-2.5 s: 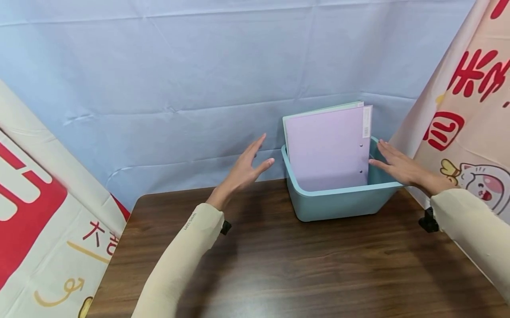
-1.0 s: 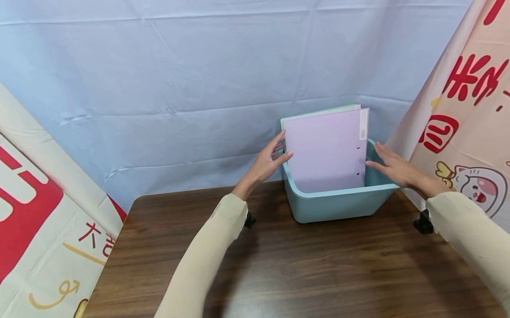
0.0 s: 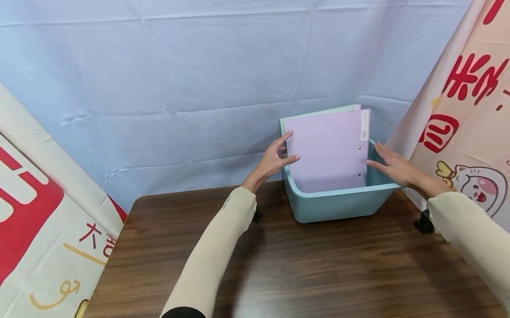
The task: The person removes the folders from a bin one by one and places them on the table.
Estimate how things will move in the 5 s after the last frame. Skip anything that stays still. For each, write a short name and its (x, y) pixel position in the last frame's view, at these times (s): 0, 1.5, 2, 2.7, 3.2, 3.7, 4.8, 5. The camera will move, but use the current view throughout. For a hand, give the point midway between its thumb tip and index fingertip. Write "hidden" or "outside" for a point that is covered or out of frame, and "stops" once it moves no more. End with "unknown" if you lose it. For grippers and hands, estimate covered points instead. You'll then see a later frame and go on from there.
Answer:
purple folder: (327, 155) (329, 155) (328, 156) (326, 154) (324, 148) (323, 140) (307, 120) (303, 118)
left hand: (302, 144) (318, 148) (319, 148) (316, 147) (313, 141) (310, 134) (286, 126) (279, 126)

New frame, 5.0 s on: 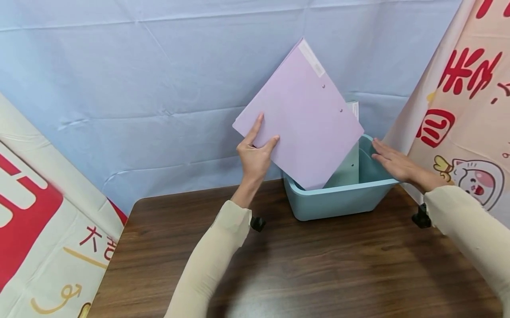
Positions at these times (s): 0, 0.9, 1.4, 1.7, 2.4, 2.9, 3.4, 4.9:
purple folder: (300, 117) (278, 114) (272, 115) (264, 117) (245, 127) (230, 133) (219, 141) (188, 178)
left hand: (276, 125) (250, 125) (238, 125) (229, 127) (211, 133) (196, 139) (186, 144) (157, 165)

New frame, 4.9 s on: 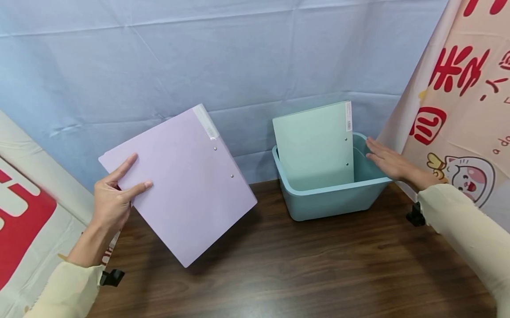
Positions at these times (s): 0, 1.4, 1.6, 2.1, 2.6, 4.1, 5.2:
purple folder: (182, 181) (162, 208) (158, 211) (153, 215) (148, 220) (137, 233) (142, 237)
left hand: (150, 170) (138, 179) (136, 179) (135, 180) (132, 184) (129, 195) (130, 200)

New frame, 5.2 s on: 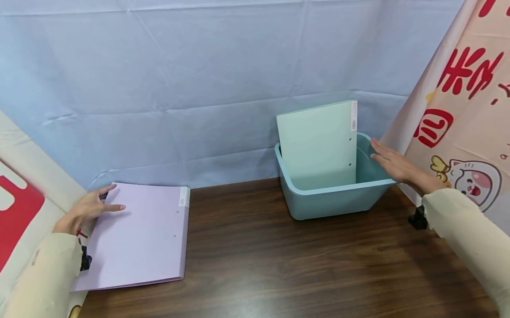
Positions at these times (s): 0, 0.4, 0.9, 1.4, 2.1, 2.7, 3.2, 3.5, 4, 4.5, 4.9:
purple folder: (139, 235) (155, 247) stops
left hand: (126, 196) (126, 196) (129, 197) (132, 194) (137, 188) (148, 179) (161, 174) (168, 174) (177, 172) (188, 171) (201, 171)

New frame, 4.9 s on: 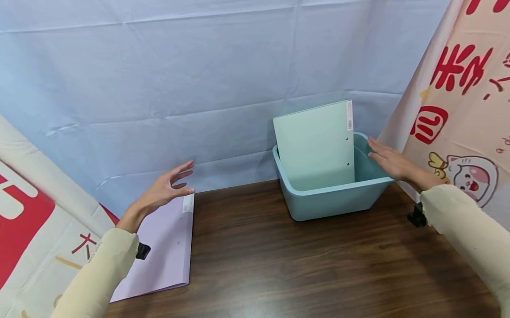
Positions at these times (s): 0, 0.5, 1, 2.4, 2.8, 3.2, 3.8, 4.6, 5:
left hand: (200, 176) (214, 176) (226, 172) (267, 158) (274, 154) (282, 152) (292, 144) (297, 140) (303, 139)

